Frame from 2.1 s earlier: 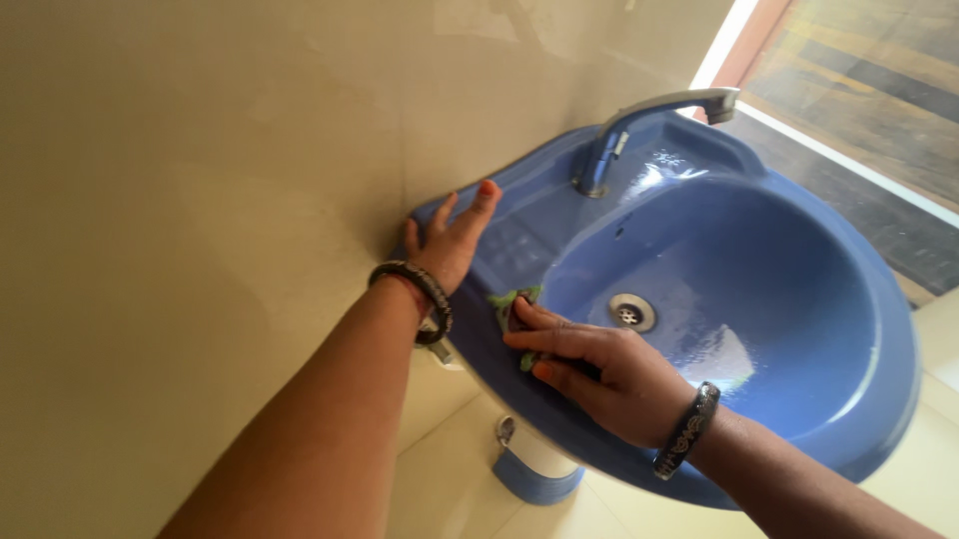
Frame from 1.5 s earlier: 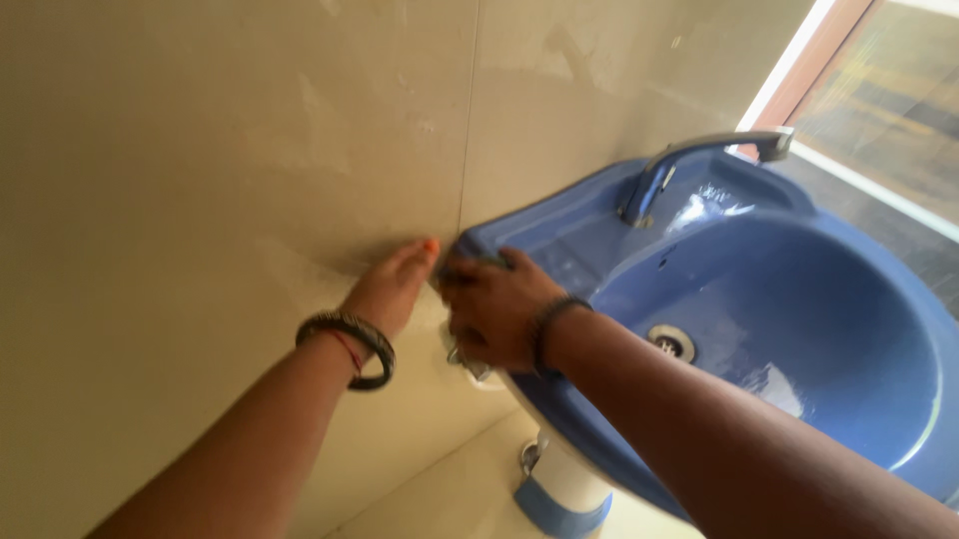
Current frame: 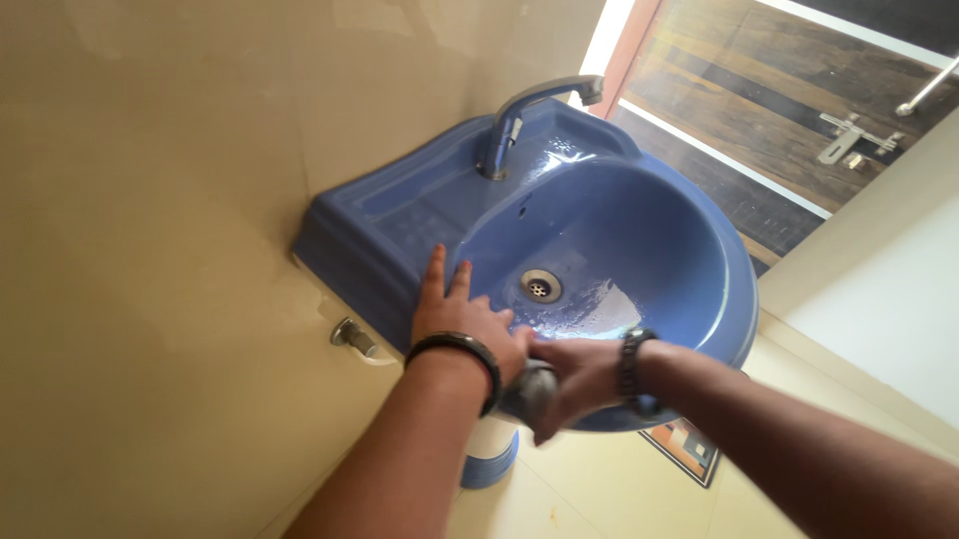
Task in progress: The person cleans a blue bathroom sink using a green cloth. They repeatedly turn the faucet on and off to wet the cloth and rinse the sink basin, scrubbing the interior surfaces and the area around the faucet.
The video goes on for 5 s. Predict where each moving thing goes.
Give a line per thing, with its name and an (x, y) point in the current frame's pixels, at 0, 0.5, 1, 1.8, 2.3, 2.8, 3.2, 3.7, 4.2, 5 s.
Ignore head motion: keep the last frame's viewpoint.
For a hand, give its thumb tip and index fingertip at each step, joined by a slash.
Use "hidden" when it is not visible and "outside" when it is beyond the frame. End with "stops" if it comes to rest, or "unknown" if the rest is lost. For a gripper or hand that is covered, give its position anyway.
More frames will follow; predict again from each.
green cloth: (532, 389) (681, 362) (631, 367) (488, 329) (601, 304) (485, 319) (480, 301) (567, 172) (513, 136) (515, 142)
chrome faucet lever: (515, 130) (515, 130) (515, 130) (515, 130) (515, 130) (515, 130) (515, 130) (515, 130) (515, 114) (515, 81)
left hand: (528, 326)/(504, 314) (556, 320)/(519, 323) (539, 328)/(527, 331) (462, 266)/(453, 236) (467, 271)/(452, 223) (442, 268)/(431, 216) (450, 250)/(438, 196) (453, 142)/(456, 94) (459, 147)/(474, 94) (473, 152)/(476, 151)
right hand: (541, 441)/(502, 357) (705, 411)/(639, 324) (644, 392)/(634, 348) (509, 343)/(490, 329) (585, 319)/(598, 287) (498, 339)/(483, 302) (500, 308)/(490, 299) (575, 126)/(558, 131) (502, 61)/(493, 89) (526, 92)/(517, 96)

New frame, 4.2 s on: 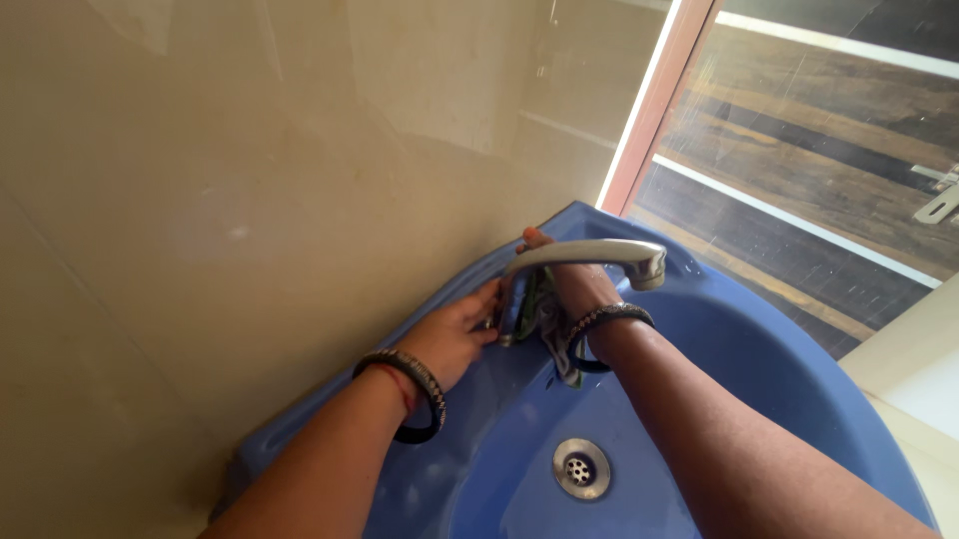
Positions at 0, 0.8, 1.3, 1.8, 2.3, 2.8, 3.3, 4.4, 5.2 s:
green cloth: (547, 319) (550, 323) (554, 353) (638, 418) (589, 487) (623, 433) (635, 429) (613, 422) (517, 352)
chrome faucet lever: (565, 346) (547, 278) stops
left hand: (475, 342)/(497, 270) (494, 347)/(498, 342) (502, 345)/(502, 345) (626, 410)/(618, 393) (649, 398)/(613, 378) (640, 397)/(609, 382) (649, 352)/(635, 345) (635, 403)/(628, 362) (554, 379)/(539, 372)
right hand: (531, 235)/(522, 257) (563, 266)/(553, 265) (578, 304)/(569, 295) (657, 382)/(655, 366) (648, 391)/(639, 386) (669, 372)/(661, 375) (664, 373)/(654, 352) (623, 417)/(613, 370) (624, 373)/(616, 370)

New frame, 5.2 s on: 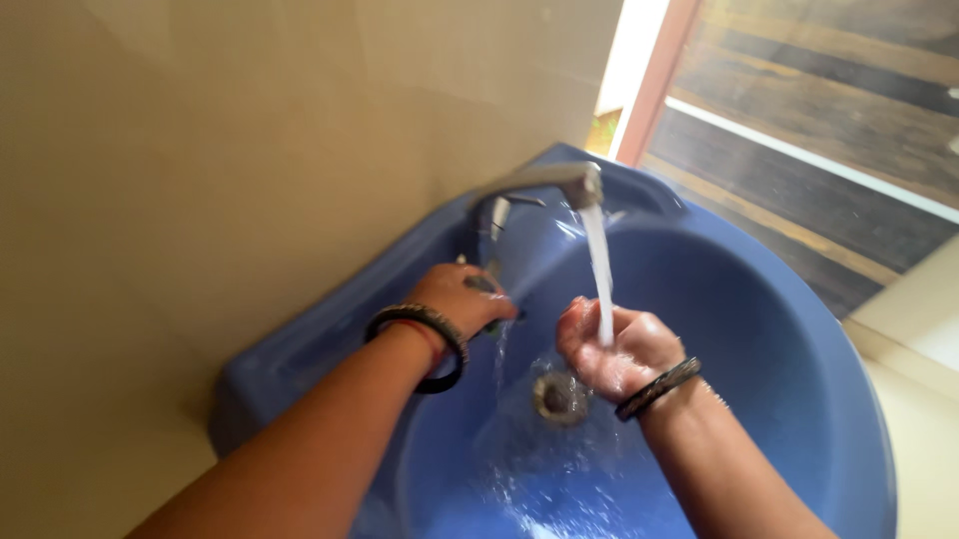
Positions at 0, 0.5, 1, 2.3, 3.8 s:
green cloth: (479, 284) (344, 285) (412, 266) (447, 300) hidden
chrome faucet lever: (509, 205) (509, 205) hidden (480, 224) (488, 218)
left hand: (514, 308)/(503, 304) (361, 316)/(354, 312) (423, 291)/(419, 257) (469, 316)/(468, 266) (442, 249)/(455, 276)
right hand: (593, 306)/(584, 302) (573, 245)/(554, 240) (502, 220)/(500, 221) (494, 194)/(491, 189) (512, 283)/(500, 296)

